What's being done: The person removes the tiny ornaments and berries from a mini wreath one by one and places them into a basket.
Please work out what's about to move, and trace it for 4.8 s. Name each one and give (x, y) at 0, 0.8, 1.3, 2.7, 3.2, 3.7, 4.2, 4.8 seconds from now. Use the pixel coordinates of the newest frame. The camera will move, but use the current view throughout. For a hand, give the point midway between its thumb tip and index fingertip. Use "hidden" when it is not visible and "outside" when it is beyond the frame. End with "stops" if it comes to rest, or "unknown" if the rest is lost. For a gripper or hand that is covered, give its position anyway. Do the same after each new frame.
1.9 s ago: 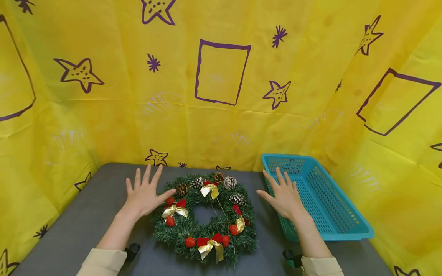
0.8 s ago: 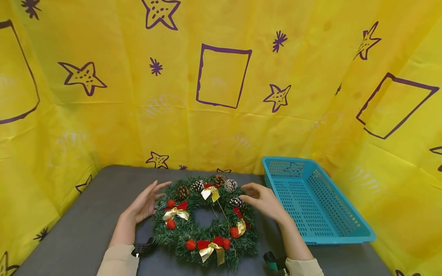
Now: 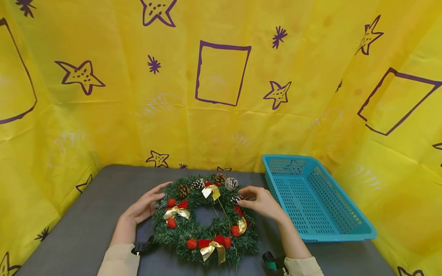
small white-tipped pine cone: (236, 200) (238, 200) (238, 198) (254, 182) (267, 173) (277, 166) (284, 162) (291, 162)
right hand: (235, 199) (236, 201) (237, 199) (253, 183) (266, 174) (276, 168) (283, 163) (291, 162)

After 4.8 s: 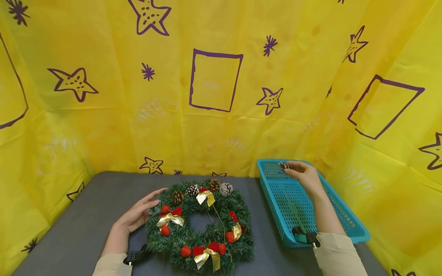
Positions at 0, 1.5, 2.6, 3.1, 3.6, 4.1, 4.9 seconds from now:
small white-tipped pine cone: (285, 166) (279, 181) (281, 199) stops
right hand: (285, 166) (279, 183) (278, 177) (279, 170) (277, 162) (263, 159) (240, 169)

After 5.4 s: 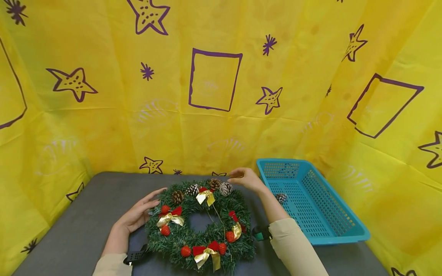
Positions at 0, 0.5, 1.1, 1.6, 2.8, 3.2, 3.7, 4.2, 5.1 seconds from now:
round white-frosted pine cone: (226, 189) (225, 189) (225, 188) (228, 185) (239, 175) (243, 169) (250, 165) (265, 161) (282, 166)
right hand: (226, 178) (221, 184) (221, 187) (225, 185) (236, 173) (240, 168) (248, 163) (263, 159) (282, 164)

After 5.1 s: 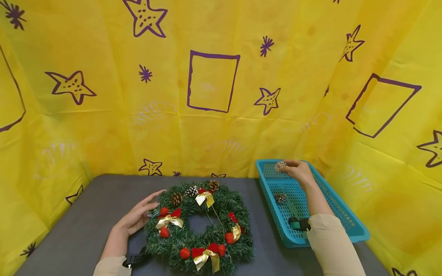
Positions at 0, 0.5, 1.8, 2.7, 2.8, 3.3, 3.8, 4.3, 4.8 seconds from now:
round white-frosted pine cone: (280, 166) (282, 171) (279, 191) stops
right hand: (281, 164) (282, 168) (285, 170) (284, 165) (283, 164) (278, 159) (267, 157) (252, 159) (238, 164)

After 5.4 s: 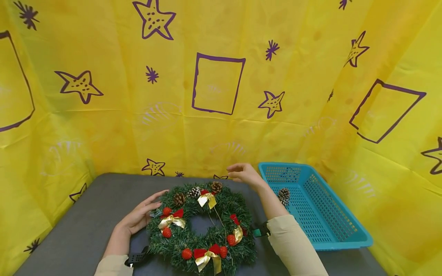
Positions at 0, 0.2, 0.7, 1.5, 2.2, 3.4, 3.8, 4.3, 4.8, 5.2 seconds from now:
brown pine cone: (216, 188) (216, 188) (216, 188) (215, 187) (215, 188) (219, 184) (227, 178) (236, 171) (249, 165) (260, 164)
right hand: (225, 172) (222, 174) (217, 179) (213, 186) (216, 187) (218, 184) (225, 179) (234, 169) (248, 163) (259, 162)

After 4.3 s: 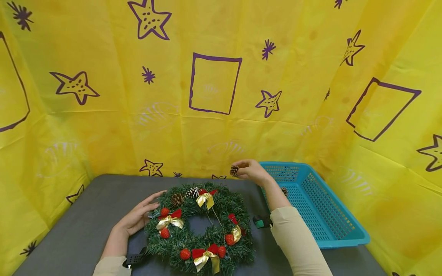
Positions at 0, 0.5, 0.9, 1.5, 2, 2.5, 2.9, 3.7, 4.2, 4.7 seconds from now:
brown pine cone: (234, 171) (247, 164) (258, 163) (275, 167) (278, 175) (278, 181) (277, 184) (273, 193) stops
right hand: (232, 169) (246, 162) (257, 162) (274, 165) (278, 174) (278, 180) (279, 183) (279, 183) (278, 181) (280, 173)

